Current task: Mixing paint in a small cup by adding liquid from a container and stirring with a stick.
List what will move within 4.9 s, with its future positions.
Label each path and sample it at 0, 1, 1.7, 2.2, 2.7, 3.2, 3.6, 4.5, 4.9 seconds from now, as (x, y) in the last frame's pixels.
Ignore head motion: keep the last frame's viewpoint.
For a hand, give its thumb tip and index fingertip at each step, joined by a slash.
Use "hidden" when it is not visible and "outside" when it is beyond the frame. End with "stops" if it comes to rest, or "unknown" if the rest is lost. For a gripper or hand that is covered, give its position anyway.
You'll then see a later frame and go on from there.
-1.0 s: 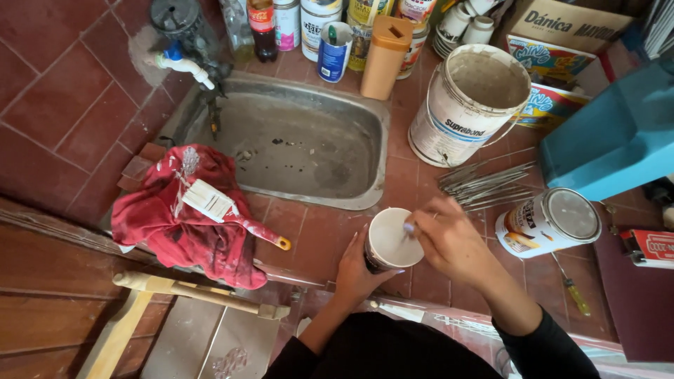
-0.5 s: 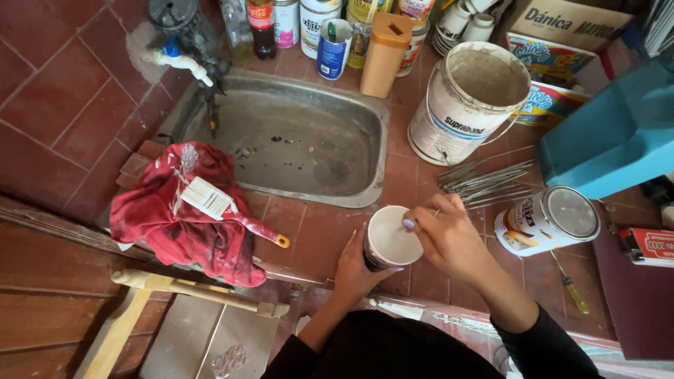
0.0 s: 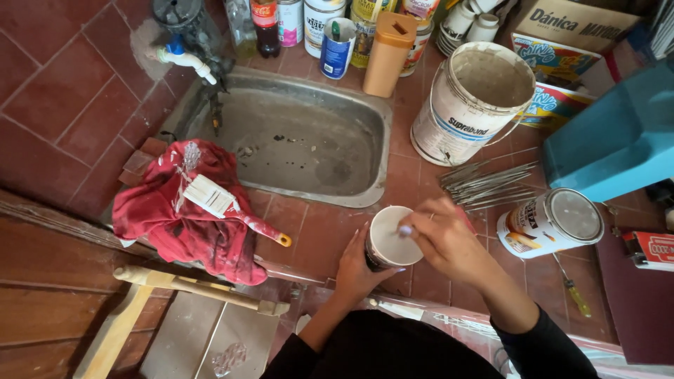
thin metal stirring stick: (398, 232) (406, 240) (408, 235) (406, 225) (417, 224) (420, 233) (415, 228) (415, 239) (407, 221)
right hand: (408, 229)/(407, 237) (414, 225)/(414, 232) (415, 225)/(417, 234) (414, 224)/(410, 227) (429, 220)/(426, 223) (431, 219)/(422, 227) (421, 220)/(420, 229) (431, 220)/(424, 231) (415, 215)/(415, 221)

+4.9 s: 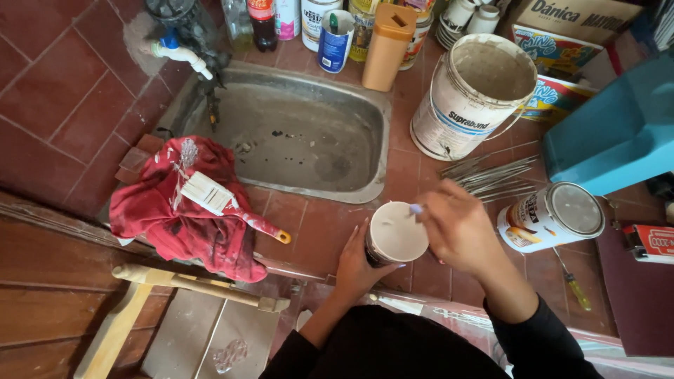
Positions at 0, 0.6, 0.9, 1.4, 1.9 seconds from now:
thin metal stirring stick: (411, 215) (408, 225) (402, 237) (408, 234) (403, 236)
right hand: (418, 209)/(418, 215) (412, 221)/(409, 227) (410, 222)/(406, 230) (414, 221)/(410, 229) (407, 224)/(407, 232)

